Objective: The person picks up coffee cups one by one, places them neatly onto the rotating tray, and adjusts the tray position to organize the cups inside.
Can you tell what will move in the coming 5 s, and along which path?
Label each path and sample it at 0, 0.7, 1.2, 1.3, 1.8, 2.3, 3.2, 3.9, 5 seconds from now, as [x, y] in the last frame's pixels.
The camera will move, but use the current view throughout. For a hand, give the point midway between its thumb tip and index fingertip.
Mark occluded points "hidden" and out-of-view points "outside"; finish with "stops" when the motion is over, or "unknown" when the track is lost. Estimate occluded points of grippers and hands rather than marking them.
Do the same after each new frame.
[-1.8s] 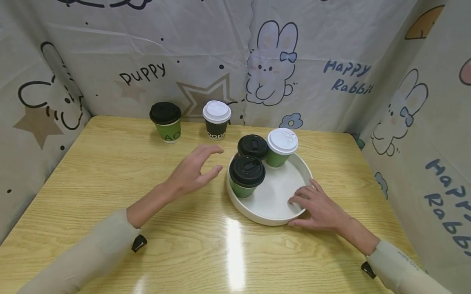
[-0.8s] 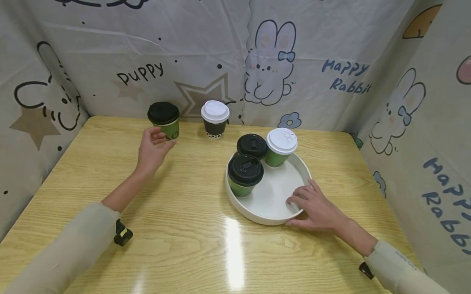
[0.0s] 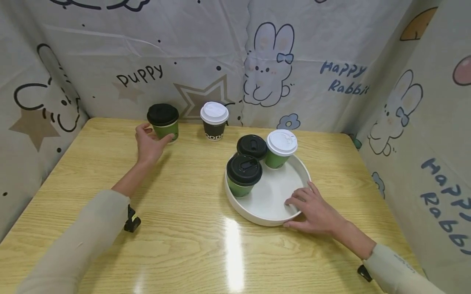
green cup with black lid: [163, 123] [164, 123] [164, 123] [165, 123] [166, 126] [172, 132] [187, 152] [215, 169] [260, 187]
left hand: [159, 129] [160, 127] [161, 124] [161, 124] [162, 125] [168, 133] [181, 153] [206, 168] [249, 187]

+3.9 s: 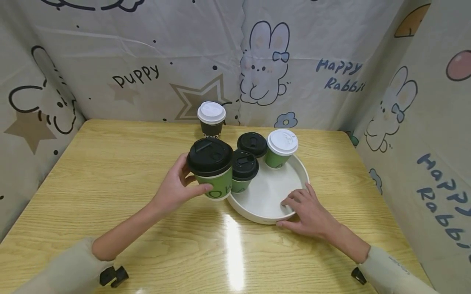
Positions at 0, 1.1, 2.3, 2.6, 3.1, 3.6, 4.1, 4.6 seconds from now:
green cup with black lid: [212, 168] [257, 185] [268, 190] [270, 191] [270, 192] [268, 193] stops
left hand: [204, 168] [246, 185] [258, 189] [259, 190] [261, 191] [259, 192] stops

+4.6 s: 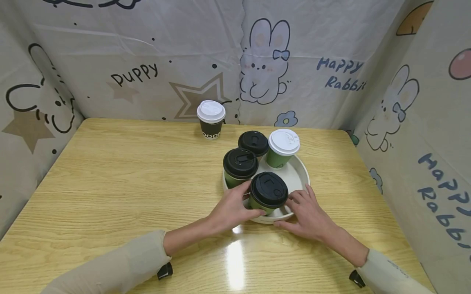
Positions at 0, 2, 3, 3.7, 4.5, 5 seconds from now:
left hand: [258, 194] [246, 181] [270, 201] [268, 200] stops
right hand: [272, 212] [272, 212] [271, 211] [274, 212] [283, 203] unknown

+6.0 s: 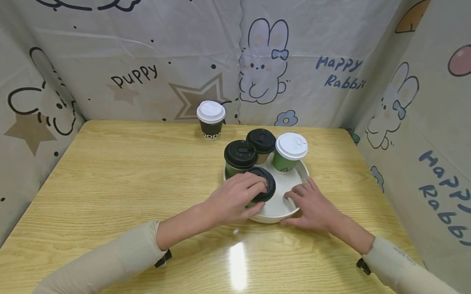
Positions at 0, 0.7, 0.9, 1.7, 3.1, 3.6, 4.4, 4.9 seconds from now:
green cup with black lid: [258, 188] [254, 185] [253, 184] [251, 182] [247, 178] stops
green cup with black lid: [241, 160] [242, 157] [242, 155] [244, 151] [246, 148] stops
brown cup with black lid: [261, 145] [265, 146] [266, 146] [270, 147] [274, 148] stops
green cup with white lid: [289, 152] [293, 155] [294, 156] [296, 159] [299, 162] stops
left hand: [258, 196] [254, 192] [254, 191] [249, 187] [243, 184] stops
right hand: [276, 208] [272, 209] [271, 209] [268, 211] [264, 213] [265, 211] [274, 209] [279, 207]

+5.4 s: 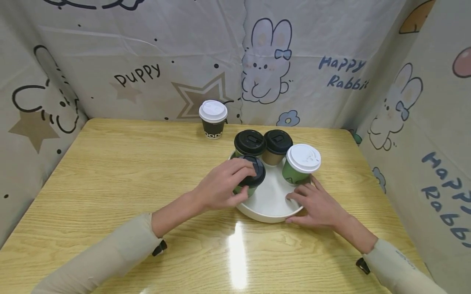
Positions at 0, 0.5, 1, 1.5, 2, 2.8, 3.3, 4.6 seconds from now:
left hand: [245, 178] [210, 135] [202, 133] [203, 124] [204, 123] [207, 122] [207, 120] [211, 123]

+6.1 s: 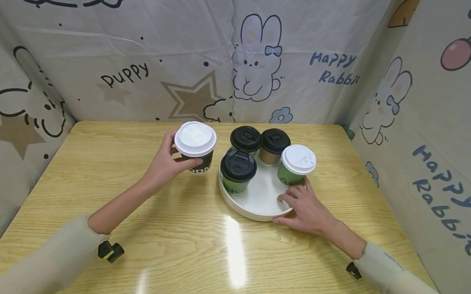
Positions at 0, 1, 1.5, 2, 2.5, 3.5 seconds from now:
black cup with white lid: [197, 148] [216, 168] [242, 181] [263, 190] [273, 192] [279, 190]
left hand: [189, 145] [208, 165] [233, 177] [253, 184] [261, 188] [270, 186]

